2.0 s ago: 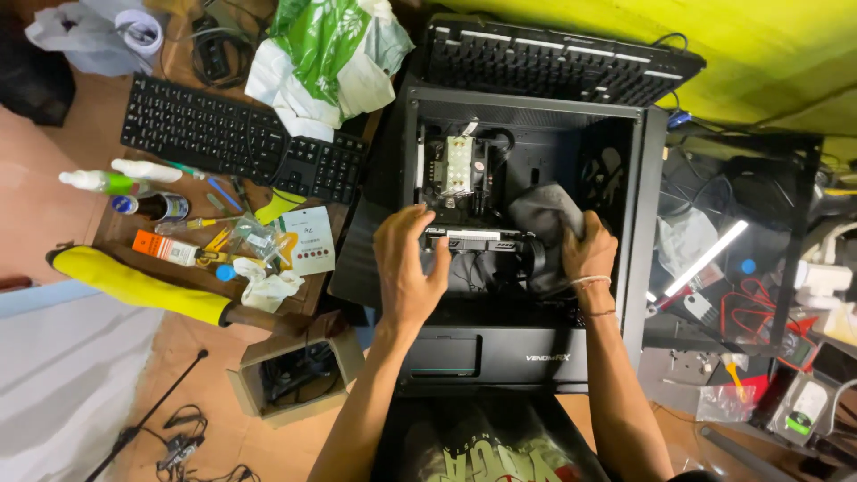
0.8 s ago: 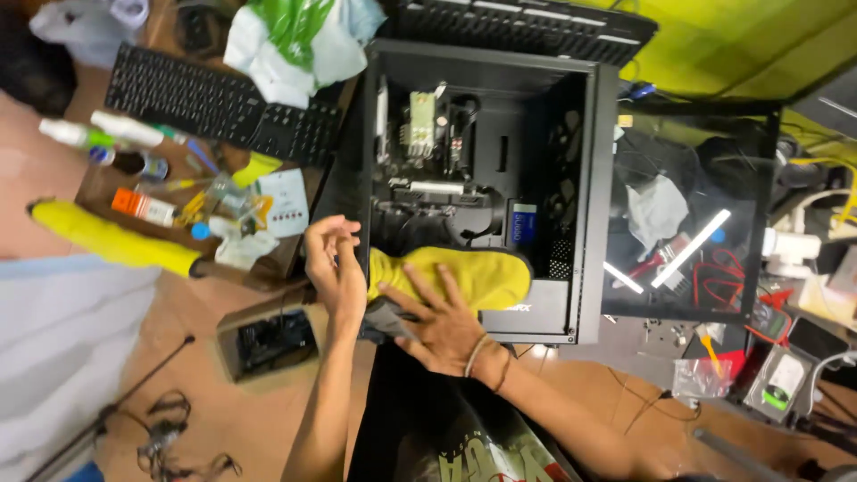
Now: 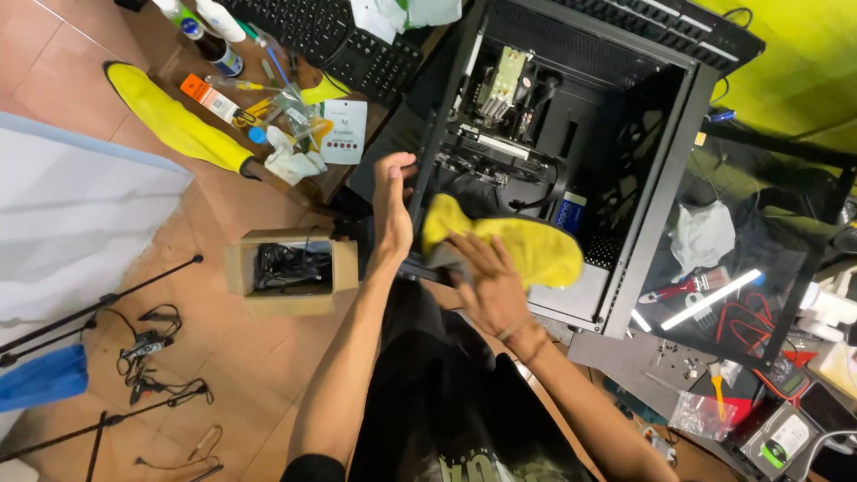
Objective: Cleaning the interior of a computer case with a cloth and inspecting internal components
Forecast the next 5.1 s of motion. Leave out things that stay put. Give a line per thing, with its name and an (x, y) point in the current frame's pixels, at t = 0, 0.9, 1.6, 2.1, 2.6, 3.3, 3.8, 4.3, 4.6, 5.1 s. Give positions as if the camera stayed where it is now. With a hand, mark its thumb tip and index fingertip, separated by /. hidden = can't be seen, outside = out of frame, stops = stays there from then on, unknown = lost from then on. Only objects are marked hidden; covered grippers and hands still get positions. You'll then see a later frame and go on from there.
yellow and grey microfiber cloth: (501, 246) (426, 241) (337, 209) (365, 200) (369, 194) (374, 168) (398, 125) outside (436, 26) (557, 33)
left hand: (392, 169)/(407, 158) (366, 222)/(380, 228) (337, 223)/(344, 231) (387, 201)/(400, 220) (369, 170)/(371, 198) (368, 163)/(382, 183) (391, 96)/(395, 101) outside/(451, 0) (457, 27)/(451, 77) outside
right hand: (447, 276)/(459, 273) (368, 255)/(361, 241) (414, 204)/(430, 173) (400, 215)/(421, 181) (399, 213)/(421, 181) (403, 210)/(421, 179) (410, 206)/(428, 175) (499, 129)/(498, 106) (536, 82)/(529, 64) (594, 46)/(571, 57)

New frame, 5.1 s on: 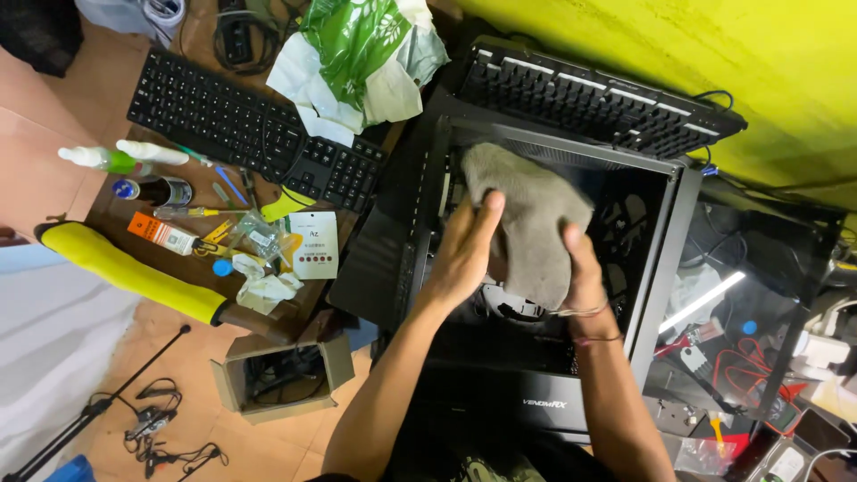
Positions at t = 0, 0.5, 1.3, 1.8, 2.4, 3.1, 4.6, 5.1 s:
yellow and grey microfiber cloth: (529, 217) (470, 155) (465, 204) (544, 192) (539, 209) (612, 328) (627, 331) (622, 342)
left hand: (507, 196)/(519, 186) (423, 178)/(427, 155) (462, 182)/(450, 151) (535, 280)/(530, 244) (534, 274)/(528, 242) (603, 371)/(605, 330) (659, 454)/(661, 450) (702, 479)/(700, 480)
right hand: (570, 225)/(545, 200) (449, 164)/(447, 161) (493, 174)/(478, 173) (552, 216)/(555, 186) (540, 235)/(552, 209) (692, 360)/(663, 338) outside/(685, 463) (625, 476)/(633, 460)

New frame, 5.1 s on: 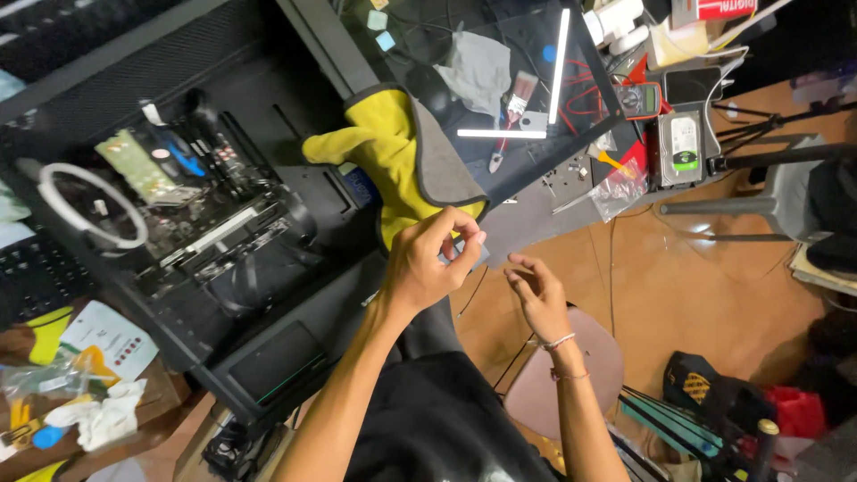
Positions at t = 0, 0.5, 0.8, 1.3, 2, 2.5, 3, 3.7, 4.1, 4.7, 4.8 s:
silver metal tweezers: hidden hidden hidden (483, 196) (483, 196) (483, 196) (483, 196) (483, 196) (488, 194) (520, 163) (523, 160)
left hand: (478, 234)/(472, 237) (544, 205)/(542, 206) (551, 217)/(549, 211) (564, 205)/(560, 202) (566, 209)/(559, 207) (550, 232)/(533, 217) (552, 230)/(534, 199) (533, 220)/(516, 201) (506, 201)/(504, 202) stops
right hand: (513, 276)/(512, 256) (534, 233)/(532, 215) (551, 211)/(548, 194) (571, 184)/(568, 187) (598, 188)/(593, 191) (591, 214)/(588, 193) (577, 213)/(572, 194) (539, 204)/(529, 190) (515, 199)/(517, 194) (536, 184)/(541, 181) (536, 182)/(541, 178)

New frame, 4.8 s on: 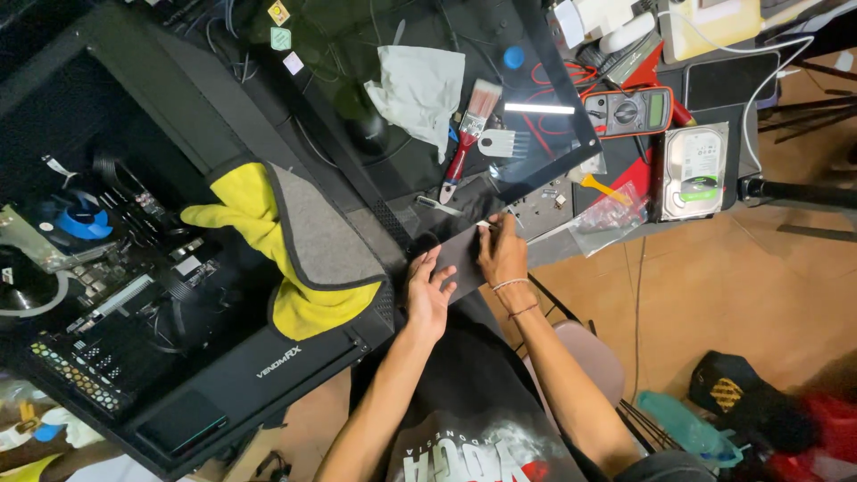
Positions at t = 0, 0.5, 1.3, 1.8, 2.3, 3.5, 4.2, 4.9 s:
dark grey precision screwdriver: hidden hidden hidden (507, 225) (531, 227) (466, 246) (529, 251) (572, 270)
left hand: (434, 258)/(432, 251) (430, 264)/(434, 250) (426, 264)/(421, 256) (425, 262)/(418, 254) (426, 262)/(417, 251) (424, 250)/(406, 241) (473, 246)/(469, 237) (526, 217)/(523, 186)
right hand: (477, 231)/(486, 223) (437, 251)/(437, 242) (473, 218)/(479, 213) (502, 228)/(508, 222) (557, 245)/(562, 243) (474, 255)/(467, 258) (524, 249)/(519, 248) (547, 261)/(544, 252)

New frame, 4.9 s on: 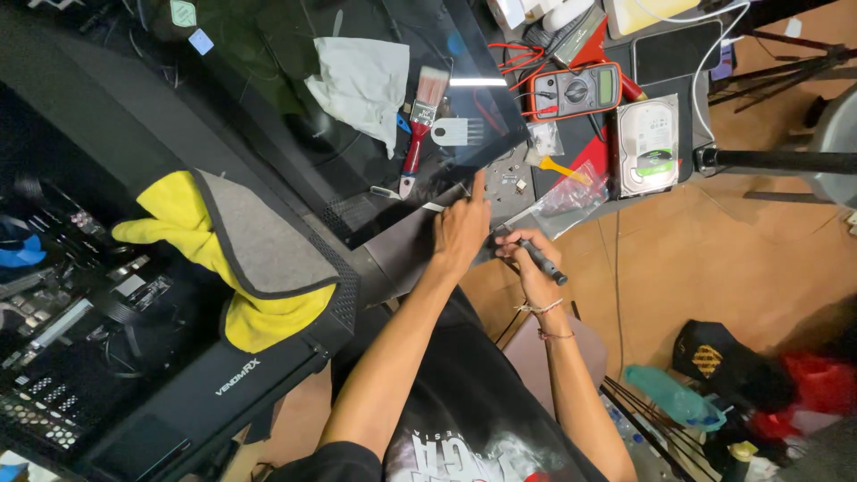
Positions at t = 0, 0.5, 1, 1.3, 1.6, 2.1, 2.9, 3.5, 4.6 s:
dark grey precision screwdriver: (533, 254) (532, 248) (538, 254) (536, 253) (536, 253) (539, 252) (555, 261) (566, 253) (453, 289)
left hand: (485, 205)/(480, 174) (488, 212)/(469, 172) (492, 204)/(471, 166) (495, 228)/(468, 180) (485, 216)/(461, 178) (489, 215)/(469, 177) (488, 197)/(493, 169) (505, 197)/(504, 192) (362, 308)/(357, 281)
right hand: (508, 247)/(505, 239) (505, 242)/(499, 235) (512, 247)/(507, 241) (511, 246)/(508, 241) (511, 245)/(505, 239) (513, 242)/(508, 237) (528, 251)/(522, 246) (554, 231)/(542, 225) (471, 269)/(436, 275)

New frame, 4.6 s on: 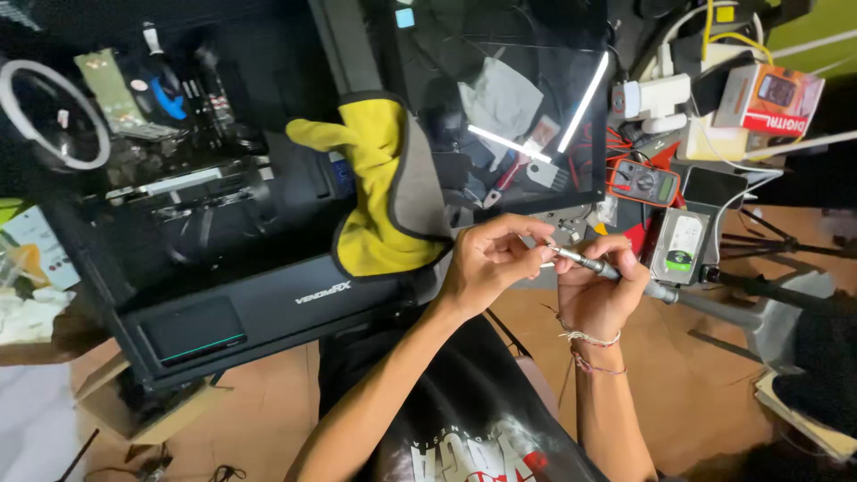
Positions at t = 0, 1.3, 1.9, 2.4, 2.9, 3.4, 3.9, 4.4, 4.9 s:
dark grey precision screwdriver: (605, 270) (599, 312) (615, 293) (618, 293) (629, 296) (636, 301) (638, 306) (651, 308) (583, 332)
small screw: hidden hidden hidden hidden hidden hidden hidden (605, 265) (530, 279)
left hand: (545, 256)/(546, 235) (548, 275)/(550, 269) (577, 259)/(583, 229) (557, 254)/(558, 237) (584, 230)/(585, 221) (593, 230)/(588, 230) (610, 229)/(604, 227) (602, 262)/(603, 252) (525, 281)/(534, 272)
right hand: (633, 258)/(593, 256) (586, 291)/(579, 296) (611, 289)/(601, 275) (616, 288)/(601, 274) (628, 290)/(612, 276) (638, 297)/(620, 283) (642, 303)/(623, 288) (672, 318)/(652, 293) (606, 350)/(590, 315)

